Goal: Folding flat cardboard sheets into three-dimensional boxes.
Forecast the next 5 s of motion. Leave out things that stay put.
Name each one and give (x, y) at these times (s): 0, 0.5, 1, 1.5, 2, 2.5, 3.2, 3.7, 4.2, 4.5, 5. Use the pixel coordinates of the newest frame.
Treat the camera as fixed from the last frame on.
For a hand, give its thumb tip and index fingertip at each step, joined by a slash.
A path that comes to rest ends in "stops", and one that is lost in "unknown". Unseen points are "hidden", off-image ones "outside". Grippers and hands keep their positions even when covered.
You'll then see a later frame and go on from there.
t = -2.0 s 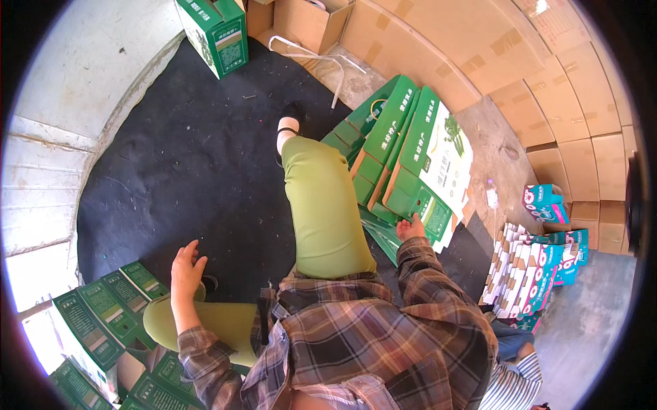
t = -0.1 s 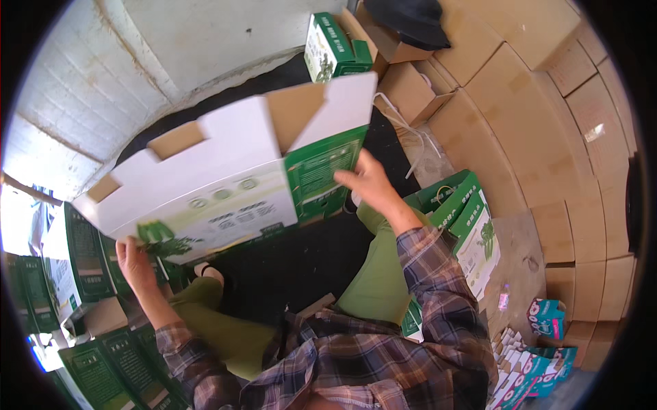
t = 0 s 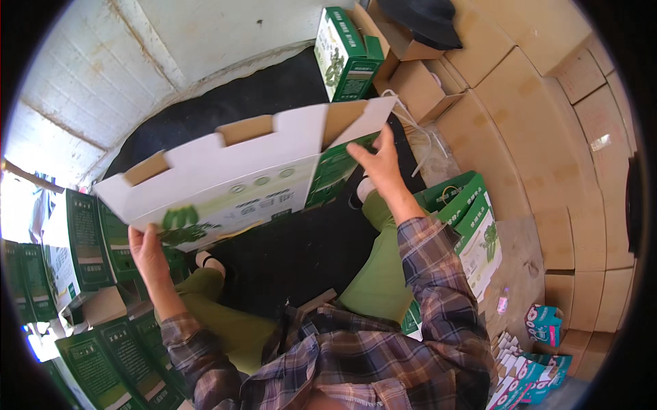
green and white cardboard gift box: (246, 176) (264, 188) (272, 190) (274, 190) (273, 198) (265, 195) (262, 196) (268, 203) (275, 213) stops
left hand: (150, 222)/(147, 213) (184, 224)/(172, 214) (192, 208)/(191, 204) (232, 215)/(218, 187) (234, 211)/(217, 188) (234, 215)/(218, 184) (216, 218)/(217, 206) (206, 206)/(191, 193) (236, 218)/(214, 195) (237, 224)/(216, 197) (233, 219)/(212, 195)
right hand: (349, 144)/(369, 121) (364, 139)/(393, 120) (352, 164)/(342, 132) (352, 166)/(343, 135) (346, 161)/(342, 133) (327, 178)/(311, 154) (326, 174)/(313, 138) (324, 175)/(317, 158) (311, 192)/(314, 162) stops

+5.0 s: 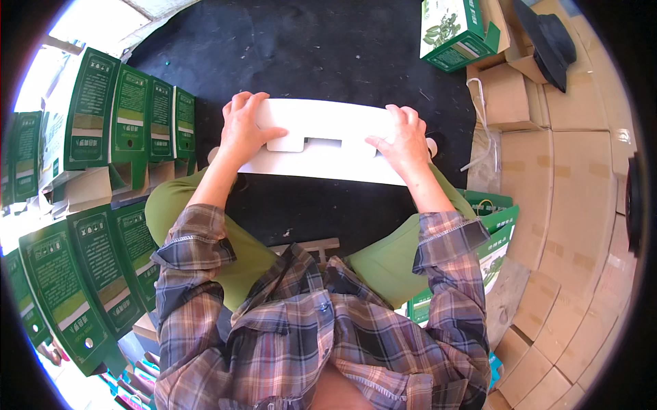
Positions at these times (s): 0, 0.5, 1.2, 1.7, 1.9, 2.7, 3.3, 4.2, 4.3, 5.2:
green and white cardboard gift box: (323, 140) (319, 145) (321, 135) (322, 137) (323, 139) (327, 174) (322, 132) stops
left hand: (276, 128)/(263, 93) (260, 139)/(263, 94) (262, 128)/(240, 75) (264, 133)/(259, 88) (270, 136)/(259, 94) (249, 122)/(253, 134) (223, 118)/(238, 124) (254, 142)/(245, 121) (254, 144)/(247, 121) (255, 136)/(245, 120)
right hand: (373, 138)/(393, 106) (365, 156)/(376, 104) (371, 139)/(379, 102) (372, 142)/(376, 97) (372, 144)/(377, 98) (412, 134)/(408, 145) (420, 116)/(408, 123) (397, 139)/(398, 130) (396, 142)/(398, 131) (398, 131)/(394, 117)

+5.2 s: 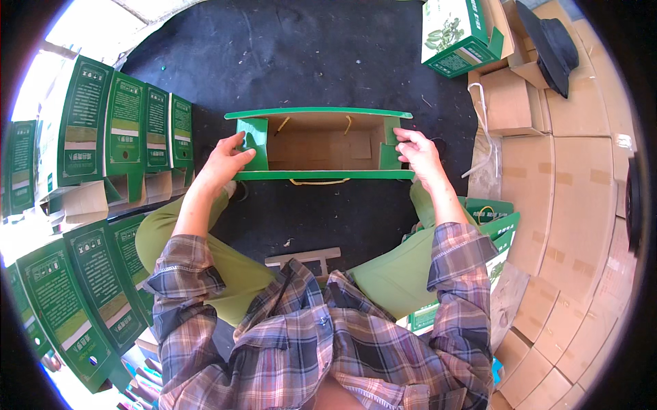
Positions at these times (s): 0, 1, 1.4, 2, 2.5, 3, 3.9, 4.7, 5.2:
green and white cardboard gift box: (319, 143) (319, 144) (319, 145) (319, 145) (321, 144) (329, 141) (170, 19) (37, 124) (38, 117)
left hand: (254, 148)/(243, 131) (257, 150)/(250, 126) (262, 161)/(259, 136) (272, 177)/(277, 139) (276, 177)/(283, 137) (292, 173)/(292, 142) (85, 88)/(103, 83) unknown
right hand: (400, 141)/(397, 126) (385, 164)/(391, 130) (374, 174)/(380, 137) (376, 174)/(377, 141) (376, 175)/(374, 139) (379, 174)/(379, 131) (412, 138)/(415, 117) (388, 149)/(391, 125) (385, 154)/(388, 129)

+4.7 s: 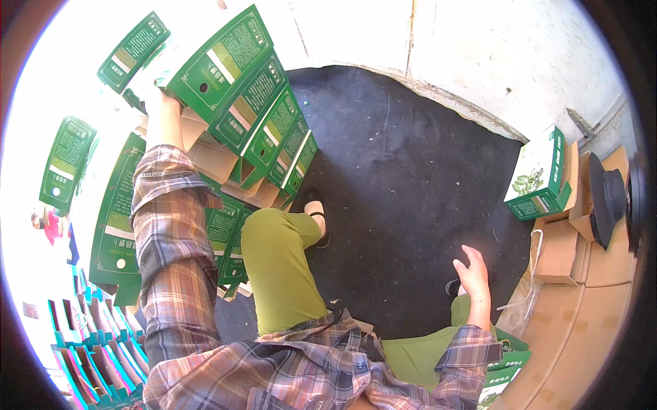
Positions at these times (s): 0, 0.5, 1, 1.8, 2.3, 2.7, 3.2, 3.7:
green and white cardboard gift box: (210, 64) (230, 62) stops
green and white cardboard gift box: (500, 379) (500, 379) (500, 379) (459, 399) (453, 398) (472, 399) (497, 394) (544, 331)
left hand: (153, 75)/(160, 70) (170, 55)/(161, 50) (364, 276)/(385, 258) (381, 260)/(401, 243) (384, 258)/(403, 242) (387, 258)/(406, 241) (388, 252)/(405, 235) (389, 241)/(406, 222)
right hand: (456, 261)/(465, 244) (452, 264)/(462, 247) (455, 267)/(465, 251) (438, 387)/(439, 387) (411, 399)/(407, 396) (452, 406)/(450, 403) (494, 392)/(492, 386) (504, 354)/(511, 345)

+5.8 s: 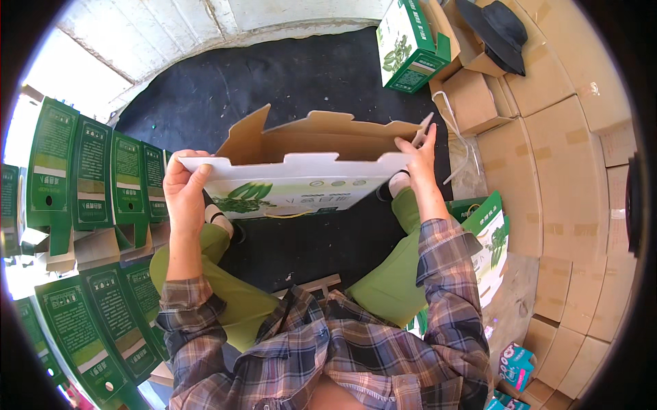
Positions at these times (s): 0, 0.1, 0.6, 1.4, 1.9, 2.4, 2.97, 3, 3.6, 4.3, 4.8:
green and white cardboard gift box: (308, 166) (310, 157) (305, 158) (304, 158) (298, 160) (301, 173) (305, 182) (304, 183) (304, 186) (308, 219) (299, 162)
left hand: (205, 162)/(197, 152) (207, 165)/(198, 156) (225, 168)/(214, 166) (256, 175)/(264, 132) (274, 191)/(281, 173) (226, 154)/(219, 145) (261, 180)/(245, 147) (261, 180)/(246, 147) (260, 178)/(245, 150) (247, 190)/(241, 191) (216, 176)/(229, 183)
right hand: (397, 134)/(432, 122) (401, 138)/(421, 120) (399, 131)/(398, 110) (362, 158)/(368, 124) (366, 159)/(361, 126) (371, 158)/(358, 136) (350, 174)/(357, 138) (350, 175)/(357, 138) (347, 172)/(357, 141) (373, 166)/(368, 181) (382, 154)/(376, 157)

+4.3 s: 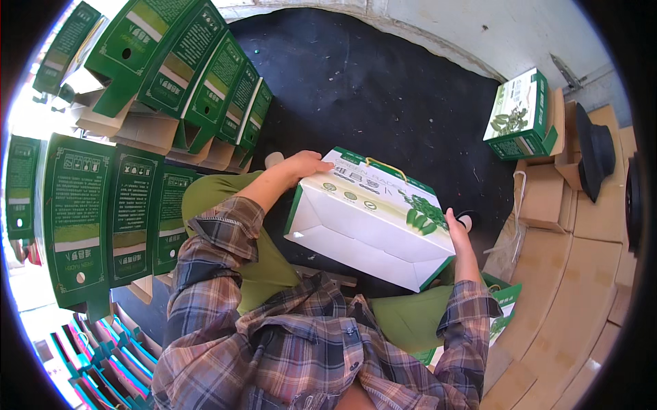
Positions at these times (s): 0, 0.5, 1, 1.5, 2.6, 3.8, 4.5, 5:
green and white cardboard gift box: (370, 218) (396, 165) (386, 175) (384, 183) (387, 184) (386, 179) (387, 175) (386, 173)
left hand: (334, 161)/(322, 157) (314, 132)/(319, 144) (315, 143)/(315, 145) (328, 145)/(323, 138) (332, 168)/(338, 147) (332, 192)/(349, 164) (340, 201)/(354, 160) (346, 200)/(366, 164)
right hand: (447, 206)/(434, 215) (463, 201)/(455, 199) (446, 213)/(442, 209) (449, 207)/(452, 196) (428, 224)/(439, 198) (419, 229)/(428, 193) stops

